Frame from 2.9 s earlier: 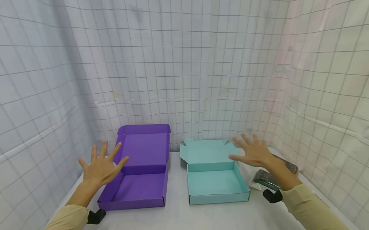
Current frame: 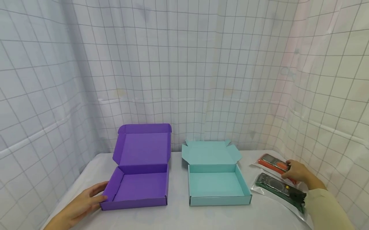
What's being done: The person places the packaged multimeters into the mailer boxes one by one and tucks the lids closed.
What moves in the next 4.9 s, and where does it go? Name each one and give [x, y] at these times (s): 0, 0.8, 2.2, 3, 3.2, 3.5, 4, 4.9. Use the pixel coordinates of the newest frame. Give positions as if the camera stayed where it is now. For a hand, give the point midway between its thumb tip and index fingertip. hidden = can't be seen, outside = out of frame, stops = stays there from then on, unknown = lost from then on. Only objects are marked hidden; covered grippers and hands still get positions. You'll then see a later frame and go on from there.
bagged orange multimeter: [277, 166] [274, 158] [239, 153] [219, 157] [215, 157] [207, 157] [190, 160] [158, 172]
right hand: [278, 169] [275, 162] [240, 156] [220, 159] [216, 159] [208, 159] [192, 161] [162, 171]

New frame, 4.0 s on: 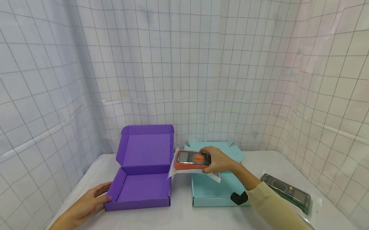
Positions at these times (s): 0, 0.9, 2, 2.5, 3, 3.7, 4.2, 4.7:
bagged orange multimeter: [193, 160] [161, 172] [147, 178] [143, 181] [140, 184] stops
left hand: [107, 190] [107, 189] [107, 189] [107, 189] [107, 189] [105, 183] [109, 163] [109, 147]
right hand: [194, 161] [164, 172] [150, 175] [145, 179] [142, 185] [146, 176] [154, 161] [166, 143]

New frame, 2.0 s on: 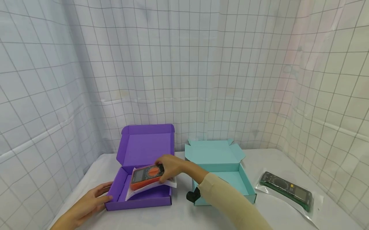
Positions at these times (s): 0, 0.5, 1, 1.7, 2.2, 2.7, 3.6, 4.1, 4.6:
bagged orange multimeter: [148, 177] [144, 181] [141, 184] stops
left hand: [108, 189] [107, 188] [108, 189] [105, 183] [110, 163] [109, 147] [119, 152] [119, 153] [118, 156]
right hand: [151, 174] [146, 179] [143, 184] [147, 175] [154, 160] [166, 142] [163, 146] [162, 148] [162, 150]

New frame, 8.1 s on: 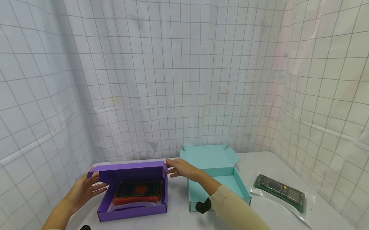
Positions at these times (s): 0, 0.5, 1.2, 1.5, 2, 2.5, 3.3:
purple mailer box: [133, 189] [134, 189] [133, 192] [133, 192] [134, 193] [134, 195] [135, 197]
left hand: [93, 171] [92, 172] [98, 176] [98, 179] [100, 184] [101, 189] [102, 191]
right hand: [158, 162] [156, 165] [156, 173] [157, 174] [158, 180] [157, 185] [155, 190]

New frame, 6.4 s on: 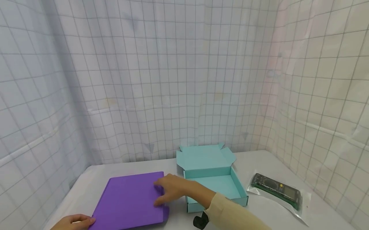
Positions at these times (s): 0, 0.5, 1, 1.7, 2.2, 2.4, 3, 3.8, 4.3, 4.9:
right hand: [149, 193] [156, 205] [157, 213] [155, 214] [155, 213] [156, 212] [157, 215] [154, 211] stops

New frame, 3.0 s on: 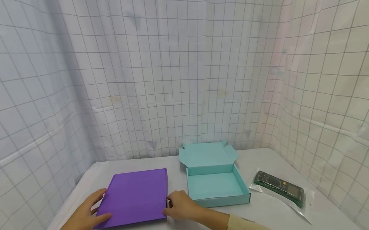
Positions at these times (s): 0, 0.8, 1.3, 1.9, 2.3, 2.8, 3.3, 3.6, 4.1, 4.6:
purple mailer box: [135, 197] [135, 197] [135, 196] [135, 194] [136, 193] [134, 188] [130, 182] stops
left hand: [105, 201] [96, 208] [98, 208] [98, 209] [98, 209] [97, 201] [94, 194] [93, 195] [94, 188] [103, 174]
right hand: [160, 211] [157, 207] [158, 207] [158, 206] [159, 205] [156, 198] [151, 190] [151, 190] [153, 185] [160, 173]

